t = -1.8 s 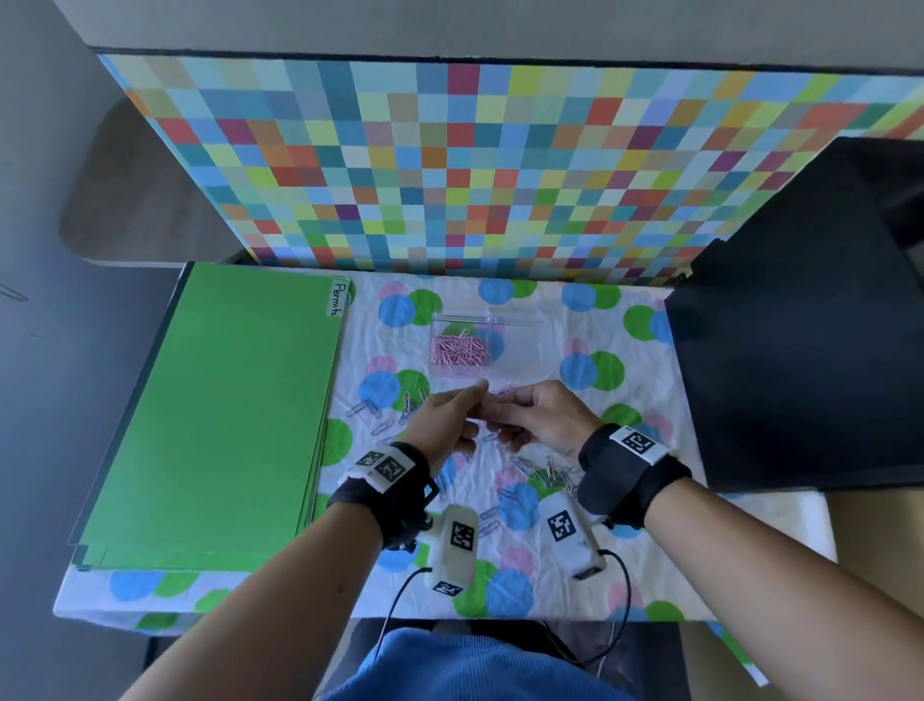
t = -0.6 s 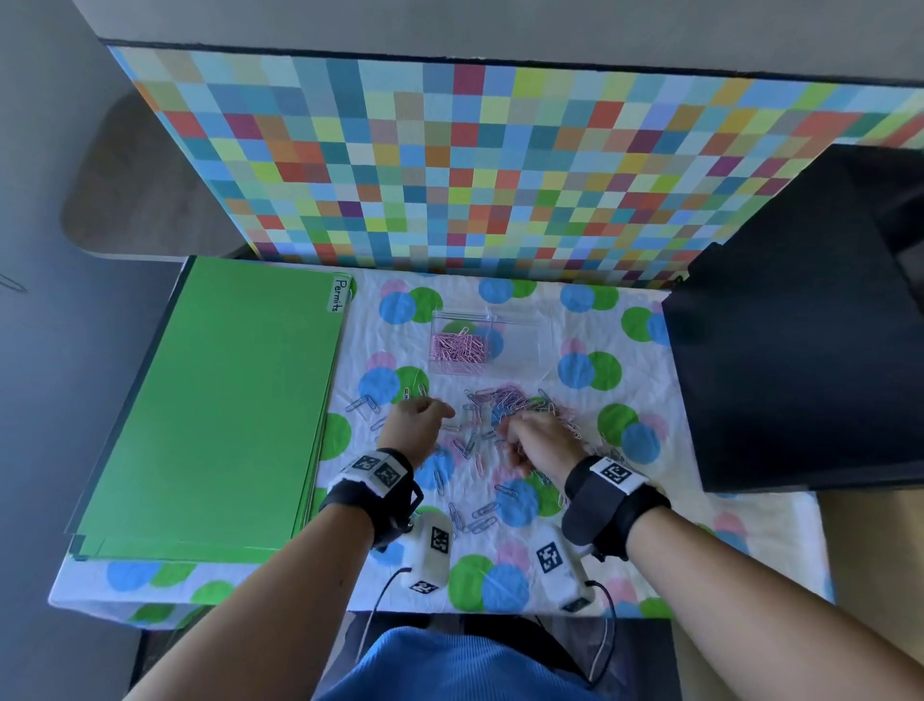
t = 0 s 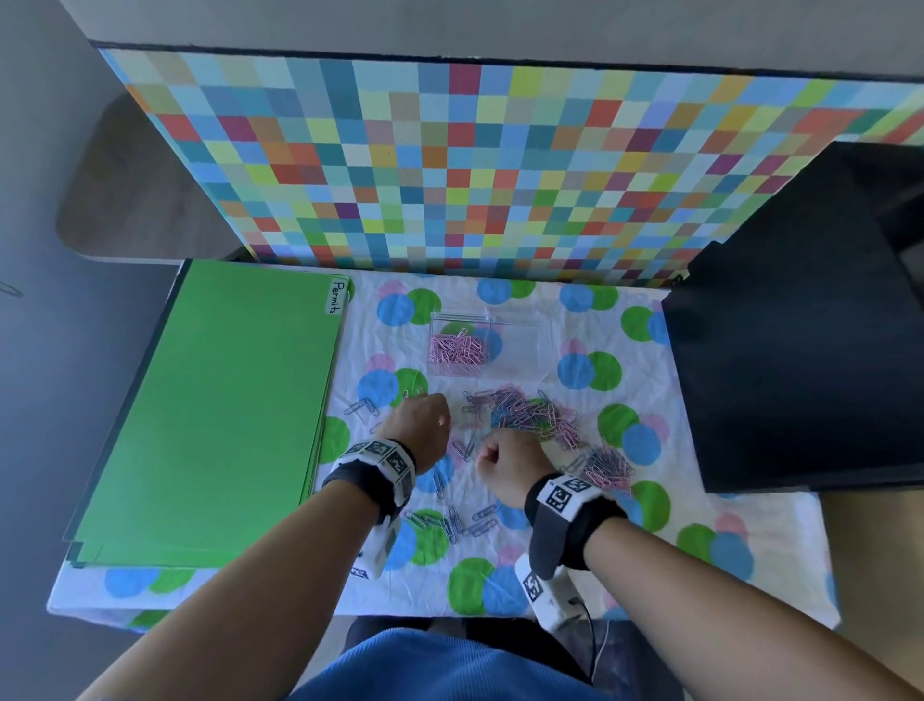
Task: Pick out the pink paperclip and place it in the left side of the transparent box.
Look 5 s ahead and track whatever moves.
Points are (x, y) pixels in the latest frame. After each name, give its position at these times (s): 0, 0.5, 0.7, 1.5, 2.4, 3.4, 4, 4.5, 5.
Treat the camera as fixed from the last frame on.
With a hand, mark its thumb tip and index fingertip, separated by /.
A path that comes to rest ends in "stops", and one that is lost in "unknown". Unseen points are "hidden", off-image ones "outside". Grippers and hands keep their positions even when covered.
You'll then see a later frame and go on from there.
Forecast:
left hand: (443, 416)/(446, 420) (446, 403)/(453, 412) (467, 421)/(470, 413) (444, 421)/(463, 411) (473, 391)/(503, 400) (394, 359)/(403, 355) (390, 390)/(396, 401) (385, 384)/(400, 373) (412, 375)/(410, 392)
right hand: (489, 456)/(489, 469) (526, 424)/(514, 429) (511, 431)/(497, 423) (506, 423)/(505, 432) (490, 406)/(479, 401) (532, 414)/(520, 412) (494, 449)/(471, 426) (478, 428)/(492, 436) (486, 426)/(475, 425)

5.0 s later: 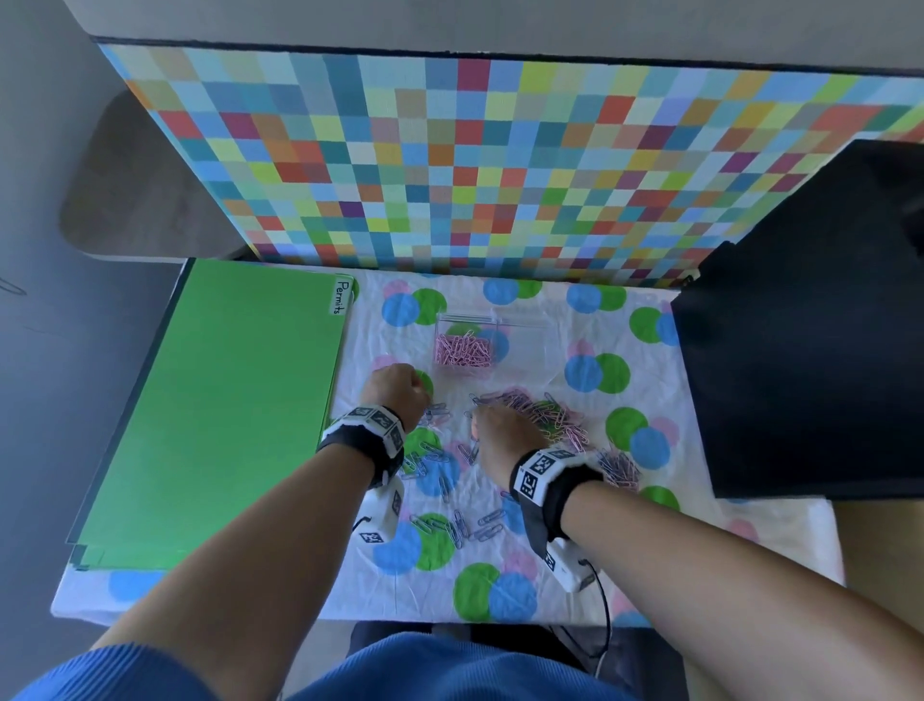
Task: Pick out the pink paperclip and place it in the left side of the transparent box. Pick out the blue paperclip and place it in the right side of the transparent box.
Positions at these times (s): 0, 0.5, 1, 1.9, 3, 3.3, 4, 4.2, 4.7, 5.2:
left hand: (417, 376)/(415, 394) (419, 382)/(404, 389) (415, 382)/(404, 386) (415, 375)/(421, 370) (567, 487)/(578, 484) (550, 487)/(564, 482) (498, 486)/(489, 484) (541, 490)/(539, 487) (567, 487)/(560, 485) (546, 466)/(569, 474)
right hand: (492, 429)/(481, 428) (468, 429)/(468, 432) (460, 426)/(442, 418) (458, 431)/(460, 414) (632, 528)/(606, 501) (641, 534)/(619, 514) (610, 522)/(613, 458) (650, 498)/(636, 473) (590, 509)/(590, 509) (610, 483)/(602, 487)

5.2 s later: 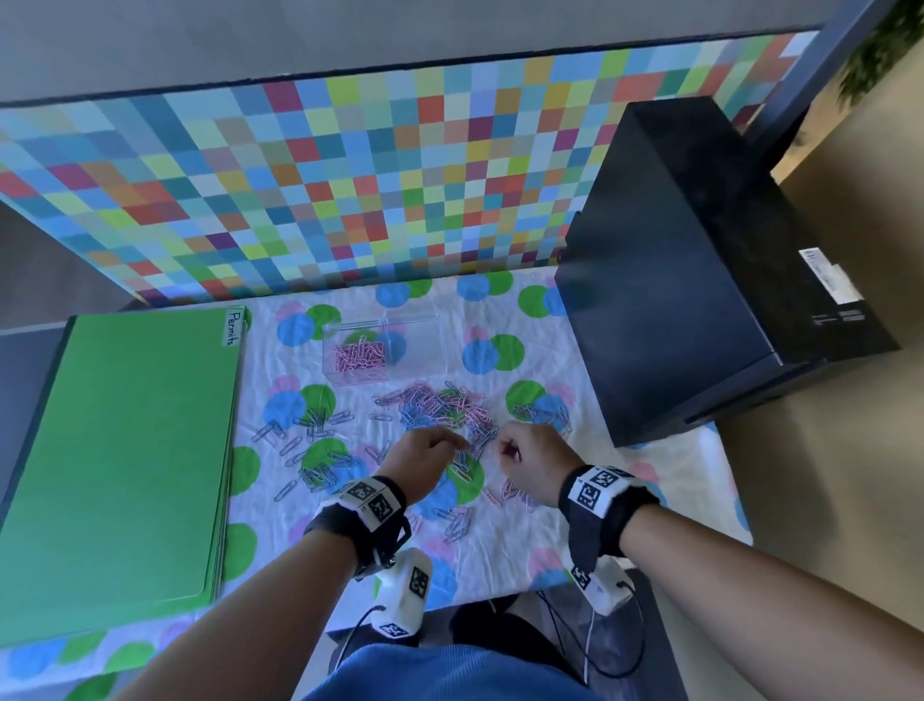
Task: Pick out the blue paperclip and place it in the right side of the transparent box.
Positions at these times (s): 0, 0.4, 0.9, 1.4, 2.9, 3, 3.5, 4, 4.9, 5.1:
left hand: (445, 450)/(467, 452) (483, 474)/(488, 471) (474, 463)/(479, 462) (422, 377)/(430, 389) (411, 505)/(412, 506) (409, 502)/(410, 503) (392, 495)/(406, 483) (372, 459)/(382, 470) (438, 441)/(441, 436) (446, 446)/(451, 437)
right hand: (507, 453)/(500, 458) (508, 440)/(513, 442) (519, 444)/(519, 448) (441, 386)/(444, 380) (513, 479)/(510, 484) (498, 484)/(494, 488) (470, 506)/(467, 513) (488, 456)/(476, 457) (473, 477)/(470, 478) (471, 482)/(469, 480)

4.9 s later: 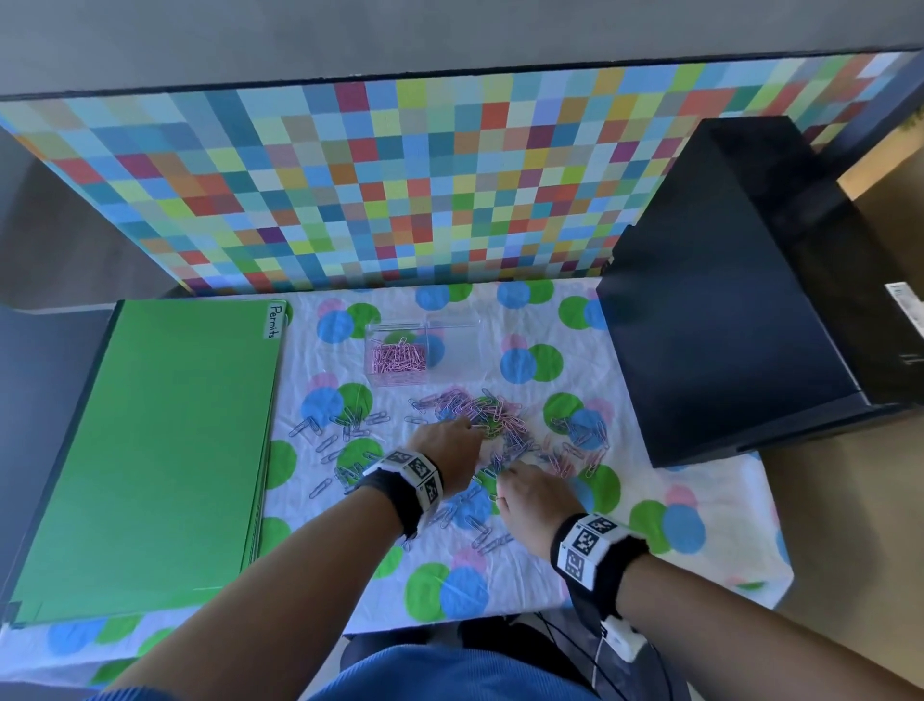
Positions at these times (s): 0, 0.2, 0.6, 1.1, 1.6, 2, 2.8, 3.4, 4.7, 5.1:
left hand: (475, 449)/(477, 444) (482, 455)/(487, 445) (460, 435)/(468, 437) (457, 402)/(466, 404) (498, 440)/(501, 441) (487, 426)/(494, 417) (481, 440)/(483, 439) (544, 501)/(535, 491) (508, 468)/(518, 441) (473, 428)/(486, 438)
right hand: (509, 489)/(506, 488) (507, 493)/(505, 491) (552, 474)/(540, 463) (583, 431)/(582, 439) (554, 442)/(550, 450) (546, 437)/(549, 447) (609, 472)/(599, 468) (604, 428)/(608, 421) (605, 438)/(599, 447) (512, 442)/(520, 445)

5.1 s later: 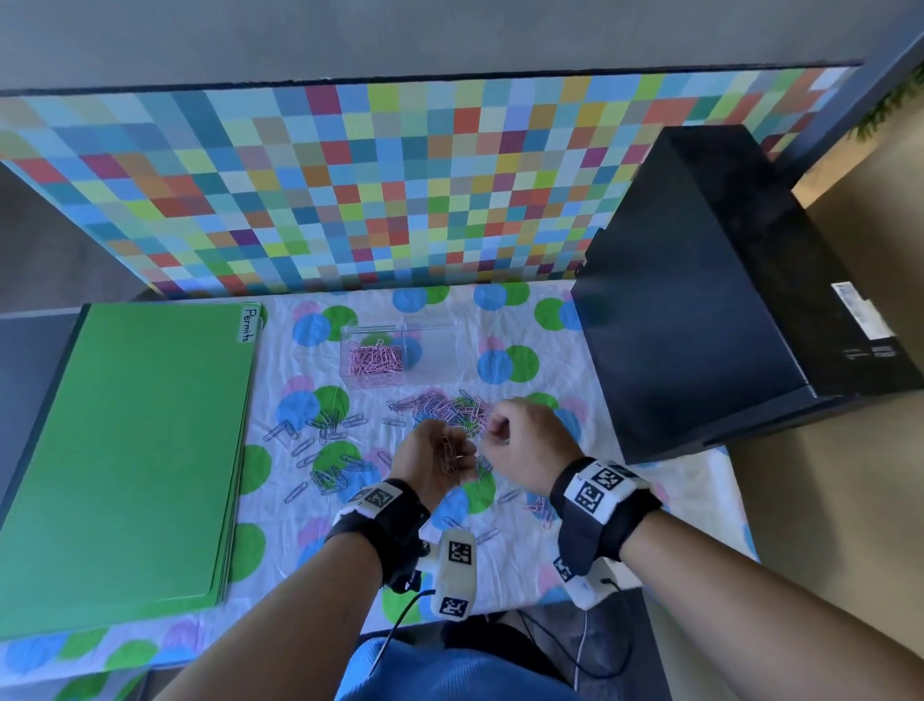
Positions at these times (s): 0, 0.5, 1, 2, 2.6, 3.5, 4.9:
bunch of pink paperclips: (450, 454) (384, 379) hidden hidden hidden hidden hidden
left hand: (449, 429)/(462, 438) (385, 363)/(386, 364) (378, 332)/(378, 338) (515, 496)/(515, 490) (501, 466)/(504, 479) (507, 479)/(502, 480) (502, 427)/(509, 428)
right hand: (487, 441)/(495, 444) (479, 421)/(480, 429) (528, 453)/(526, 461) (556, 522)/(559, 526) (565, 514)/(563, 512) (568, 466)/(545, 451) (539, 428)/(544, 442)

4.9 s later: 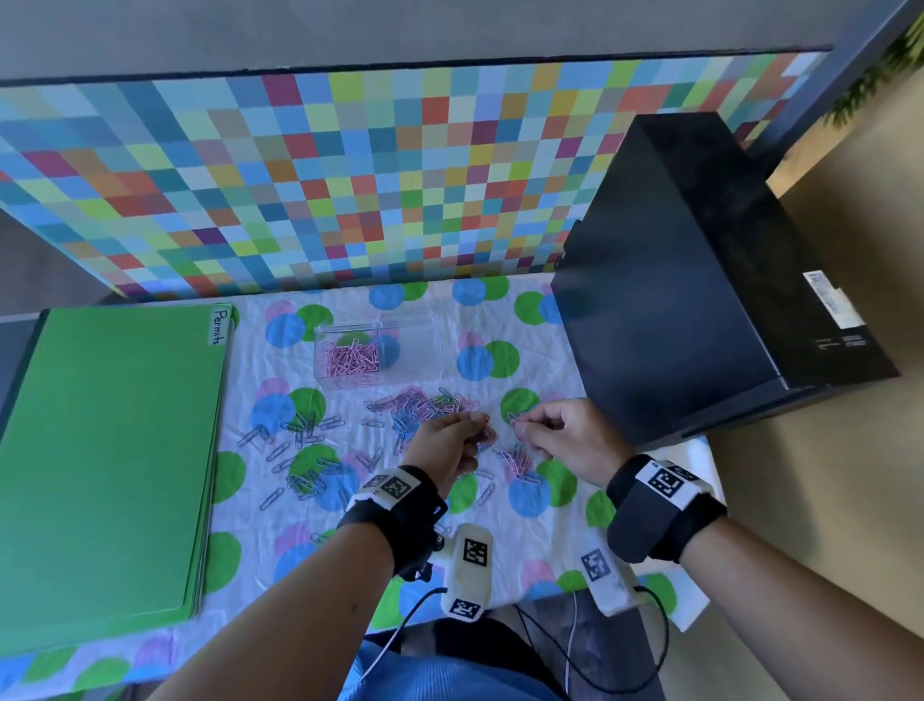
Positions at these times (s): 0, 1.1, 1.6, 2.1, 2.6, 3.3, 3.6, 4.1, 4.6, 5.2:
bunch of pink paperclips: (517, 463) (518, 468) (487, 465) (451, 462) hidden hidden hidden hidden (380, 377) hidden
left hand: (481, 425)/(488, 425) (451, 418)/(444, 438) (450, 420)/(441, 441) (454, 424)/(466, 440) (479, 445)/(487, 448) (502, 451)/(489, 457) (486, 462)/(485, 467) (486, 433)/(484, 441) (383, 362)/(389, 359) (369, 337)/(376, 334)
right hand: (518, 426)/(523, 439) (525, 485)/(525, 460) (526, 484)/(539, 482) (487, 447)/(501, 459) (567, 443)/(555, 437) (549, 443)/(551, 447) (545, 445)/(546, 452) (493, 424)/(495, 425) (535, 388)/(525, 373) (547, 449)/(543, 453)

